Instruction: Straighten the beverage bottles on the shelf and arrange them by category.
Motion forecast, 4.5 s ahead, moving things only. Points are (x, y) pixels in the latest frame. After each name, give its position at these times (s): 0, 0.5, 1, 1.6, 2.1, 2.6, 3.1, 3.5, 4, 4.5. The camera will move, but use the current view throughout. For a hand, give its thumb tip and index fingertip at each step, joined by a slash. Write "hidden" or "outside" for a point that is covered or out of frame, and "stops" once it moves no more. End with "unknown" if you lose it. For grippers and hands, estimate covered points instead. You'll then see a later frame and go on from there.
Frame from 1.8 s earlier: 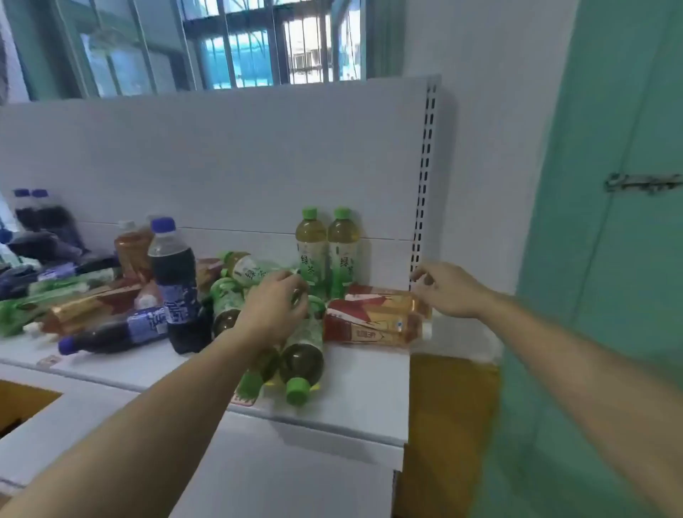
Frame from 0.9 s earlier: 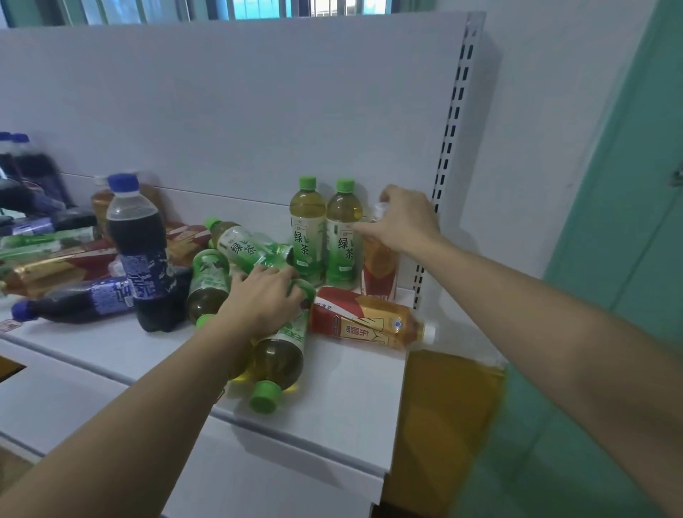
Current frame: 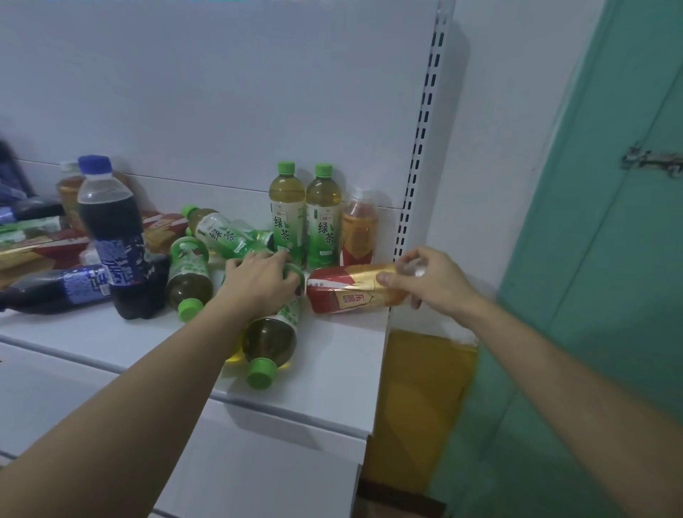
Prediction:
amber energy drink bottle: (357, 288) (347, 262) (343, 252) stops
green tea bottle: (274, 326) (274, 326) (274, 326) (262, 259) (276, 241) (274, 229) stops
green tea bottle: (235, 347) (235, 347) (235, 347) (235, 347) (235, 347) (217, 315) (221, 283) (241, 273) (237, 265) (237, 265)
green tea bottle: (224, 235) (224, 235) (224, 235) (224, 235) (224, 235) (224, 235) (224, 235) (224, 235) (224, 235) (228, 256)
left hand: (292, 273)/(287, 261) (280, 269)/(276, 268) (252, 261)/(266, 256) (200, 298)/(225, 302) (197, 294)/(216, 290) (190, 314)/(200, 293) (185, 323)/(206, 296) (189, 322)/(207, 308) (70, 267)/(85, 267) (103, 279)/(115, 205)
right hand: (378, 276)/(395, 267) (318, 223)/(345, 194) (300, 342)/(259, 304) (248, 240)/(255, 221) (269, 190)/(278, 166) (190, 380)/(180, 328) (197, 268)/(228, 249) (209, 199)/(239, 194) (151, 206)/(165, 183) (184, 231)/(204, 214)

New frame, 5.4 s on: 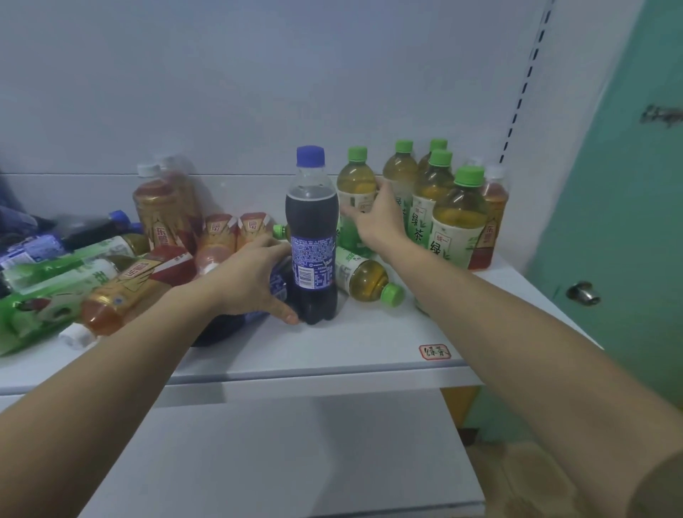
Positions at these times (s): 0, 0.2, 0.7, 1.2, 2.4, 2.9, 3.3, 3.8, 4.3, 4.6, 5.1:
green tea bottle: (360, 276) (360, 276) (358, 278) (358, 238) (308, 203) stops
green tea bottle: (283, 232) (283, 232) (283, 232) (283, 232) (283, 232) (285, 225) (294, 205) (288, 208) (287, 202) (282, 201) (284, 188)
amber energy drink bottle: (253, 228) (253, 228) (253, 228) (253, 228) (253, 228) (253, 228) (253, 228) (253, 228) (253, 228) (253, 228) (235, 237)
left hand: (301, 322)/(302, 247) (299, 321)/(303, 245) (288, 298)/(284, 263) (257, 311)/(263, 261) (208, 260)/(222, 241) (219, 265)/(231, 250) (219, 265)/(236, 247) (218, 266)/(234, 248) (219, 266)/(236, 246) (219, 267)/(235, 248) (211, 264)/(217, 250)
right hand: (341, 206)/(369, 183) (351, 220)/(383, 191) (363, 296)/(370, 262) (345, 167)/(351, 169) (272, 210)/(275, 198) (287, 225)/(288, 215) (301, 162)/(320, 151) (302, 166)/(327, 135) (291, 170)/(307, 140) (289, 189)/(306, 160) (237, 249)/(263, 232)

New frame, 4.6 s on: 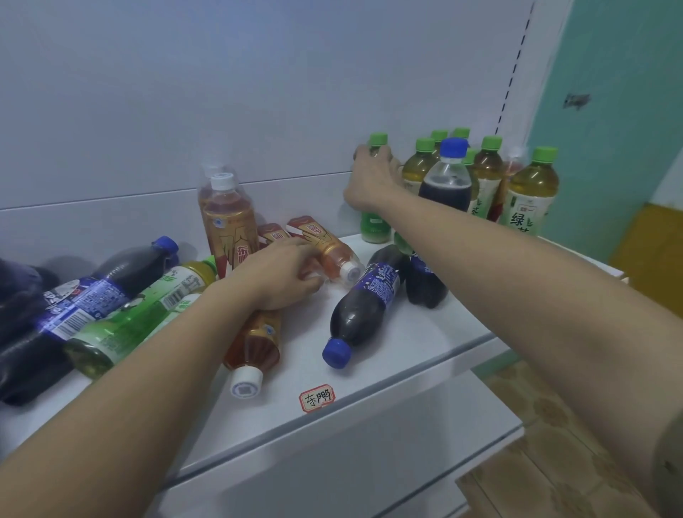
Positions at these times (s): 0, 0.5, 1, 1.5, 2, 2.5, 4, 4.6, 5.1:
green tea bottle: (377, 198) (382, 184) stops
amber energy drink bottle: (324, 247) (319, 243) (320, 230) (317, 214) stops
amber energy drink bottle: (273, 234) (273, 234) (273, 234) (273, 234) (286, 253) (281, 225) (258, 197) stops
amber energy drink bottle: (255, 337) (255, 337) (255, 337) (255, 337) (255, 337) (255, 337) (257, 308) (288, 236) (292, 232)
Pepsi bottle: (367, 300) (367, 300) (367, 300) (367, 300) (367, 300) (367, 300) (367, 300) (367, 300) (356, 309)
left hand: (320, 276)/(319, 255) (322, 273)/(311, 260) (298, 269)/(297, 264) (280, 256)/(278, 260) (269, 262)/(268, 275) (203, 277)/(200, 282) (198, 280)/(198, 285) (207, 276)/(206, 279) (231, 285)/(230, 289)
right hand: (356, 187)/(363, 156) (323, 255)/(336, 234) (323, 208)/(326, 188) (306, 173)/(310, 150) (289, 284)/(306, 248) (279, 176)/(281, 177) (268, 349)/(226, 299) (271, 224)/(289, 210) (359, 328)/(322, 303)

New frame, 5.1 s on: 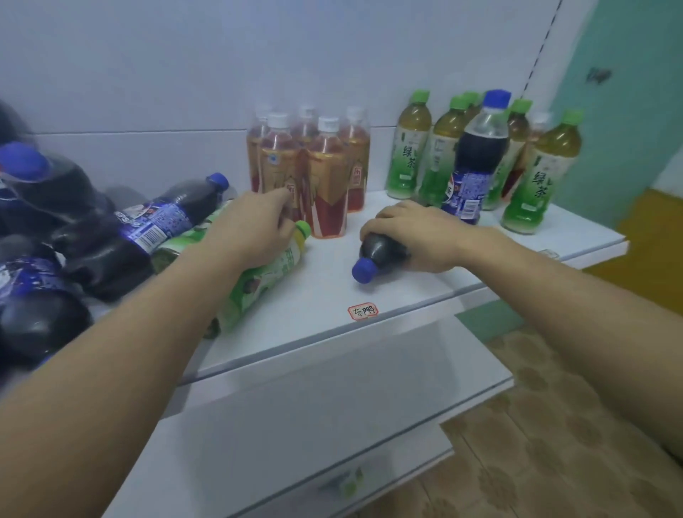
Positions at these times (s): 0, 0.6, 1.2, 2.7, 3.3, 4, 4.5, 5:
Pepsi bottle: (390, 248) (402, 172) stops
green tea bottle: (261, 276) (261, 276) (263, 276) (310, 184) stops
green tea bottle: (189, 241) (189, 241) (189, 241) (212, 245) (217, 251) (236, 256) (215, 195) (230, 184)
left hand: (284, 216)/(283, 219) (283, 214)/(285, 218) (280, 213)/(278, 217) (183, 283)/(169, 299) (134, 294)/(133, 300) (156, 291)/(155, 291) (161, 295)/(164, 292) (161, 295)/(170, 290)
right hand: (394, 262)/(362, 238) (387, 164)/(414, 139) (298, 228)/(313, 217) (220, 235)/(239, 199) (199, 223)/(238, 192) (217, 239)/(245, 197) (205, 244)/(243, 173) (216, 240)/(261, 174)

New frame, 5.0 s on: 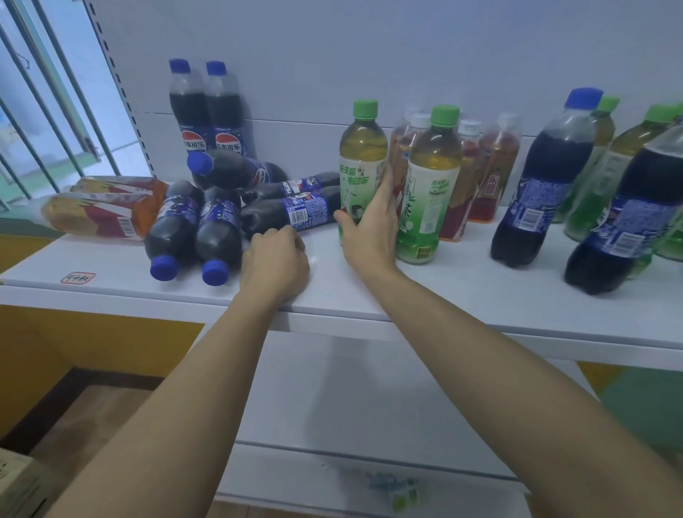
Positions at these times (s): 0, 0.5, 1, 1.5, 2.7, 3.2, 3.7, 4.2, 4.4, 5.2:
green tea bottle: (362, 171) (351, 154) stops
Pepsi bottle: (235, 171) (235, 171) (212, 169) (229, 132) (72, 95) stops
Pepsi bottle: (174, 226) (174, 226) (174, 226) (174, 226) (179, 226) (165, 149) (209, 141) (185, 136) stops
Pepsi bottle: (219, 232) (219, 232) (219, 232) (219, 232) (219, 232) (219, 232) (219, 232) (219, 232) (219, 232) (220, 154)
left hand: (290, 245)/(297, 245) (251, 207)/(254, 208) (160, 190)/(168, 195) (174, 177)/(181, 178) (132, 174)/(143, 174) (117, 195)/(118, 195) (121, 202)/(123, 197) (127, 197)/(130, 189) (146, 184)/(139, 190) (141, 193)/(138, 196)
right hand: (339, 214)/(389, 166) (335, 198)/(373, 148) (206, 189)/(211, 150) (232, 95)/(250, 86) (184, 272)/(142, 260) (122, 110)/(136, 101) (165, 70)/(193, 70) (146, 96)/(167, 90) (157, 197)/(196, 189) (174, 83)/(196, 86)

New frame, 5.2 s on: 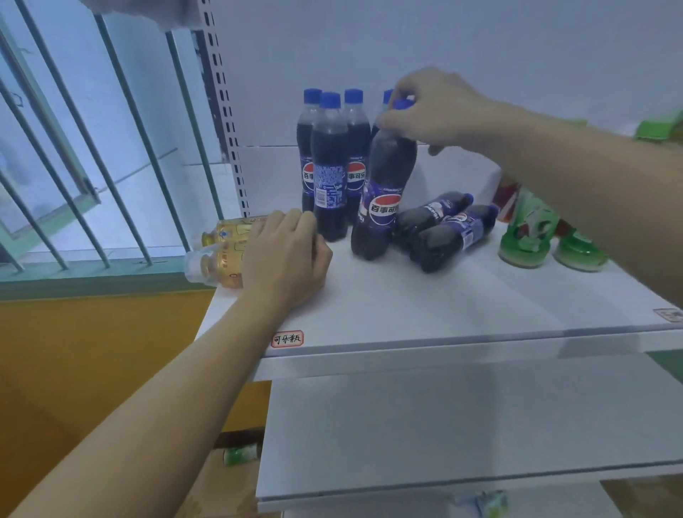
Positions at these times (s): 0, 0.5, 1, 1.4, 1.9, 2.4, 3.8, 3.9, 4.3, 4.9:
Pepsi bottle: (384, 184) (375, 179) stops
Pepsi bottle: (456, 235) (456, 235) (448, 240) (448, 219) (480, 168) stops
Pepsi bottle: (430, 215) (430, 215) (430, 215) (430, 215) (430, 215) (430, 215) (435, 166) (437, 165) (426, 162) (424, 166)
left hand: (317, 234)/(307, 237) (319, 234)/(307, 238) (403, 272)/(388, 276) (400, 277)/(384, 281) (399, 274)/(384, 281) (392, 269)/(380, 278) (392, 269)/(376, 280) (392, 268)/(376, 281) (391, 270)/(377, 283) (289, 321)/(272, 331)
right hand: (377, 114)/(391, 115) (353, 113)/(378, 120) (434, 210)/(456, 204) (436, 203)/(482, 179) (455, 192)/(510, 154) (457, 194)/(517, 154) (407, 202)/(411, 173) (407, 205)/(410, 175) (407, 217)/(400, 184) (298, 243)/(292, 217)

